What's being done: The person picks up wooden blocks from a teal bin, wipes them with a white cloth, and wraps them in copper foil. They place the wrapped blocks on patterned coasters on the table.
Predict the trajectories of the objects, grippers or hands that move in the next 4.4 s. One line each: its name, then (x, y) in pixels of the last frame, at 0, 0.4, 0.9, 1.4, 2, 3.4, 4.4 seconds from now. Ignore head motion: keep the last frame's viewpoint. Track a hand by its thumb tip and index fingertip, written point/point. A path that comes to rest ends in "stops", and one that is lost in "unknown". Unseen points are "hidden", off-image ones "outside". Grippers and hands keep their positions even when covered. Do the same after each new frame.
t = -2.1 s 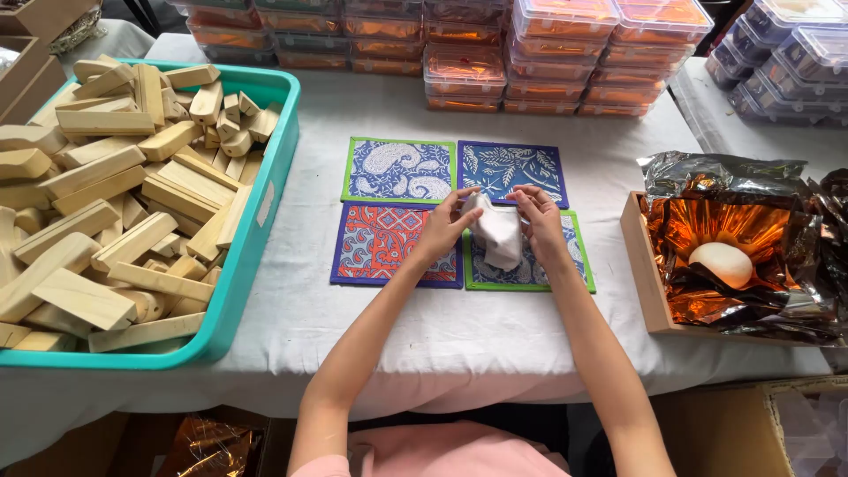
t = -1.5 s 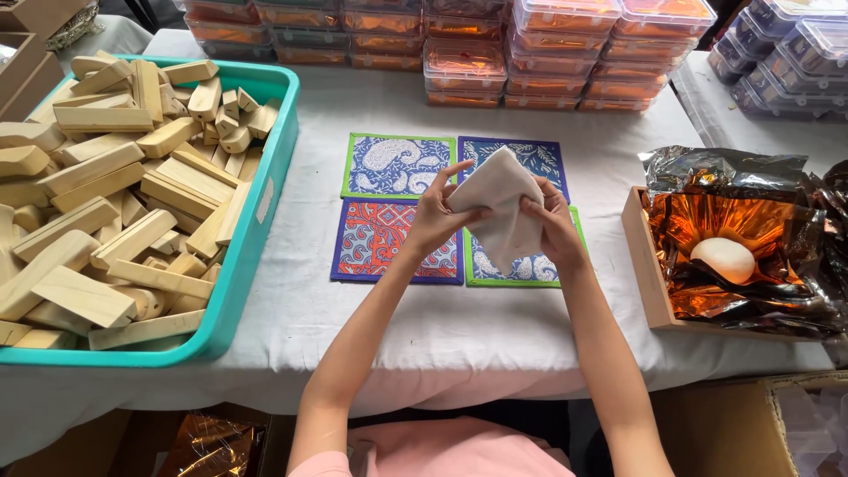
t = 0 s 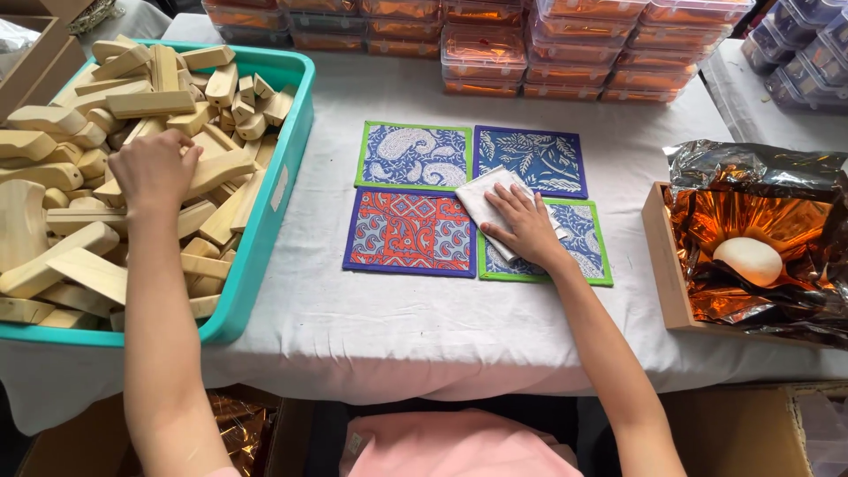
white cloth: (493, 199) (488, 199) (488, 199) (488, 199) (488, 199) (503, 190) (548, 172)
slotted wooden block: hidden hidden (223, 158) (237, 147) (259, 114) (438, 100) (559, 207)
slotted wooden block: hidden hidden (209, 170) (221, 155) (244, 107) (451, 115) (496, 207)
curved wooden handle block: (219, 171) (232, 173) (204, 208) stops
left hand: (202, 153)/(182, 152) (253, 188)/(221, 171) (208, 160)/(166, 159) (240, 186)/(212, 125) (261, 133)/(240, 97) (451, 129)/(429, 82) (549, 233)/(549, 203)
right hand: (481, 228)/(487, 193) (480, 229)/(487, 194) (479, 229)/(486, 195) (479, 230)/(485, 195) (480, 229)/(486, 194) (508, 201)/(504, 195) (580, 171)/(566, 160)

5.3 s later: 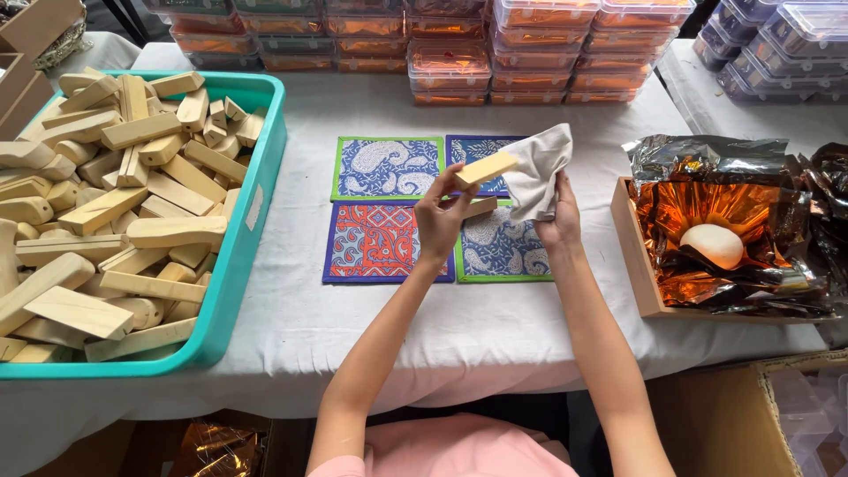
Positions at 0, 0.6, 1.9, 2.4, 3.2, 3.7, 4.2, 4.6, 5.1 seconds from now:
white cloth: (538, 170) (494, 209) (506, 214) (522, 195) (512, 208) (497, 213) (525, 208) (537, 200) (519, 199)
slotted wooden block: (485, 168) (474, 190) (484, 186) (512, 202) (517, 196) (486, 181) (498, 207) (505, 194) (523, 182)
left hand: (476, 188)/(462, 162) (469, 185)/(464, 187) (472, 193)/(467, 164) (516, 235)/(498, 180) (514, 234)/(498, 182) (484, 221)/(455, 158) (501, 220)/(487, 190) (495, 213)/(481, 187) (514, 235)/(501, 217)
right hand: (565, 170)/(547, 160) (478, 210)/(483, 179) (509, 180)/(500, 181) (545, 171)/(523, 173) (540, 173)/(515, 174) (498, 184)/(488, 177) (535, 171)/(522, 192) (563, 175)/(516, 168) (542, 170)/(518, 171)

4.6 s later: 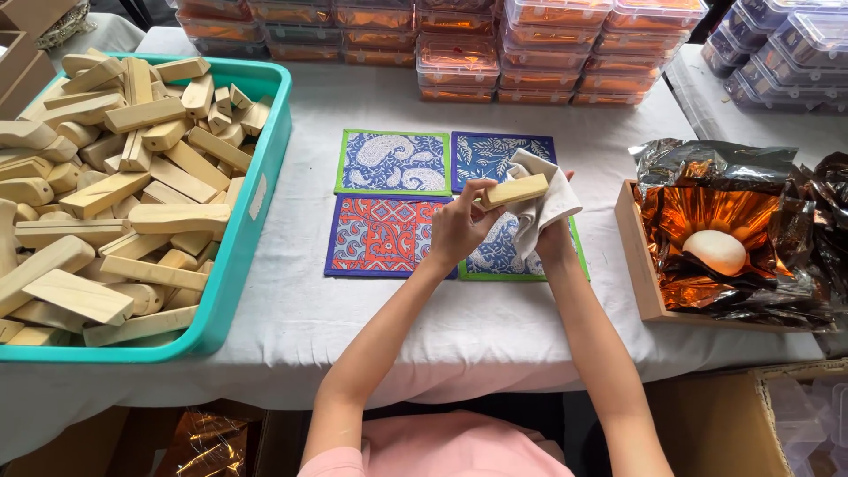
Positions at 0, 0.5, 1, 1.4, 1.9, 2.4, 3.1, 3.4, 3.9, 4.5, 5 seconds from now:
white cloth: (546, 199) (528, 197) (503, 213) (525, 209) (526, 179) (517, 194) (512, 182) (527, 186) (495, 217) (513, 186) (503, 213)
slotted wooden block: (514, 191) (533, 180) (497, 171) (504, 197) (529, 199) (524, 166) (509, 216) (528, 219) (473, 178) (516, 189) (477, 187)
slotted wooden block: (472, 207) (472, 207) (472, 207) (472, 207) (472, 207) (476, 206) (453, 203) stops
left hand: (504, 210)/(491, 184) (522, 233)/(509, 214) (510, 217)/(472, 160) (502, 210)/(500, 175) (525, 244)/(514, 182) (481, 222)/(464, 175) (518, 234)/(516, 199) (527, 238)/(519, 194) (492, 204)/(456, 149) (519, 230)/(524, 208) (491, 210)/(458, 147)
right hand: (574, 175)/(526, 165) (552, 169)/(528, 168) (506, 181)/(493, 174) (537, 170)/(521, 188) (559, 177)/(523, 173) (528, 174)/(527, 161) (541, 170)/(522, 164) (548, 169)/(529, 167) (493, 189)/(483, 182) (532, 174)/(518, 173) (502, 186)/(492, 186)

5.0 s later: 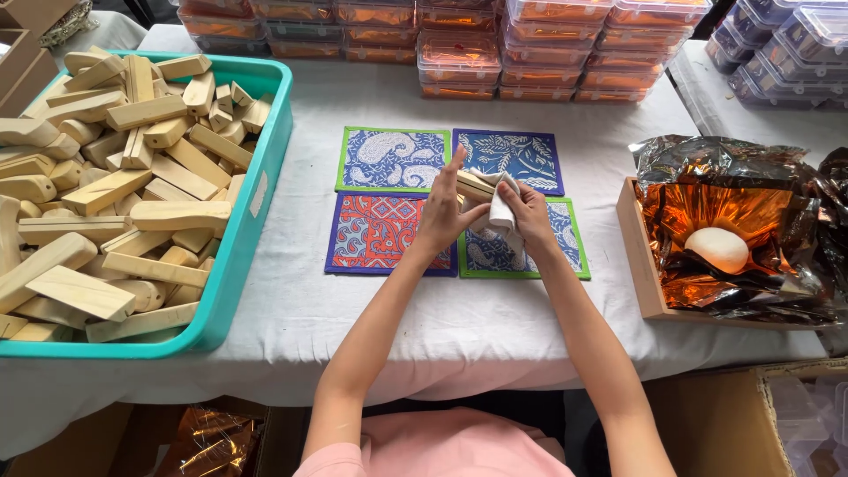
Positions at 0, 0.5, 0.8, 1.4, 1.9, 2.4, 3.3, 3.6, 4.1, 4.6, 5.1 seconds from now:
white cloth: (504, 212) (528, 178) (499, 213) (516, 188) (532, 183) (505, 197) (516, 200) (537, 197) (620, 142) (604, 160) (597, 175)
slotted wooden block: (477, 186) (523, 206) (487, 171) (498, 206) (529, 215) (506, 179) (480, 175) (450, 171) (433, 176) stops
left hand: (492, 209)/(459, 146) (523, 230)/(513, 184) (497, 210)/(473, 153) (509, 215)/(492, 202) (523, 237)/(520, 207) (513, 224)/(495, 169) (476, 190)/(469, 175) (466, 174)/(452, 152) (451, 169)/(452, 157) (458, 175)/(445, 159) (452, 169)/(439, 155)
right hand: (503, 185)/(493, 185) (551, 172)/(531, 175) (502, 182)/(492, 169) (535, 172)/(524, 175) (555, 168)/(547, 171) (519, 175)/(509, 167) (530, 174)/(530, 170) (559, 171)/(563, 172) (578, 168)/(588, 146) (554, 194)/(564, 172) (555, 189)/(591, 162)

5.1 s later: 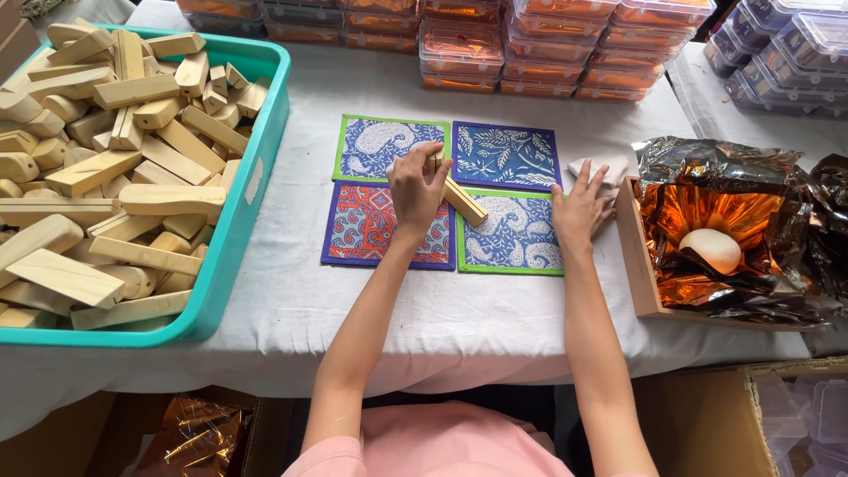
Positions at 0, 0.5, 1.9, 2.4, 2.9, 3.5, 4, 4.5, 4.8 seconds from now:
slotted wooden block: (432, 164) (438, 161) (491, 175) (484, 195) (484, 199) stops
slotted wooden block: (464, 203) (463, 198) (502, 182) (484, 188) (484, 191) stops
left hand: (453, 162)/(440, 146) (450, 161)/(443, 143) (488, 194)/(479, 170) (475, 208)/(465, 172) (461, 210)/(462, 183) (464, 206)/(463, 178) (465, 208)/(465, 180) (466, 208)/(468, 181) (467, 217)/(467, 187)
right hand: (553, 185)/(590, 159) (461, 213)/(473, 186) (500, 183)/(496, 170) (494, 200)/(503, 167) (495, 211)/(496, 183) (496, 212)/(495, 183) (501, 216)/(500, 182) stops

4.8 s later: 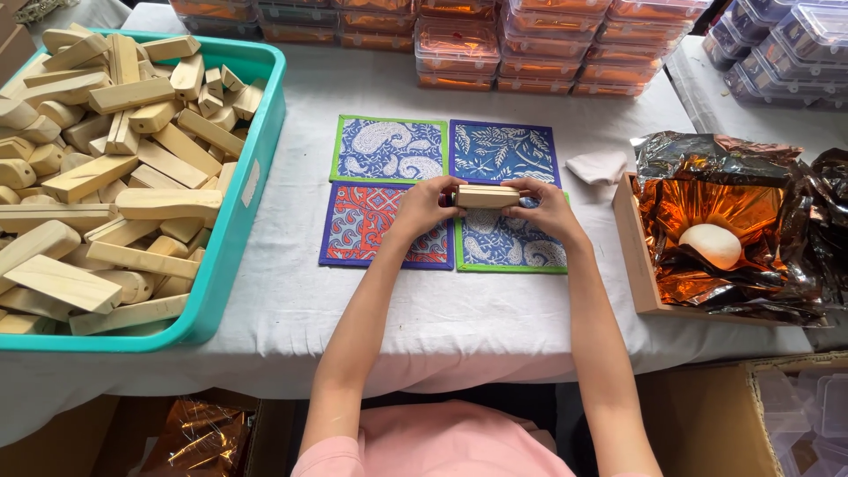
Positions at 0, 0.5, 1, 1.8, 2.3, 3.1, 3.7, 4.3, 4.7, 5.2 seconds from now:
white oval stone: (710, 245) (710, 245) (712, 245) (769, 228) (782, 233) (765, 242) (763, 245) (742, 247) (739, 254) (734, 262)
copper foil sheet: (710, 223) (710, 223) (710, 223) (731, 230) (732, 230) (716, 223) (720, 224) (606, 106) (405, 82) (388, 157)
left hand: (465, 217)/(464, 186) (474, 196)/(459, 169) (506, 179)/(502, 171) (694, 259)/(686, 242) (698, 242)/(699, 233) (670, 187)/(680, 174) (676, 169)/(676, 170) (569, 75)/(551, 77) (443, 111)/(435, 116) (452, 154)/(441, 161)
right hand: (501, 215)/(502, 185) (611, 143)/(615, 132) (707, 234)/(718, 215) (746, 244)/(777, 211) (756, 246)/(792, 214) (736, 260)/(764, 226) (735, 265)/(760, 229) (722, 260)/(739, 228) (641, 222)/(656, 186) (501, 223)/(503, 187)

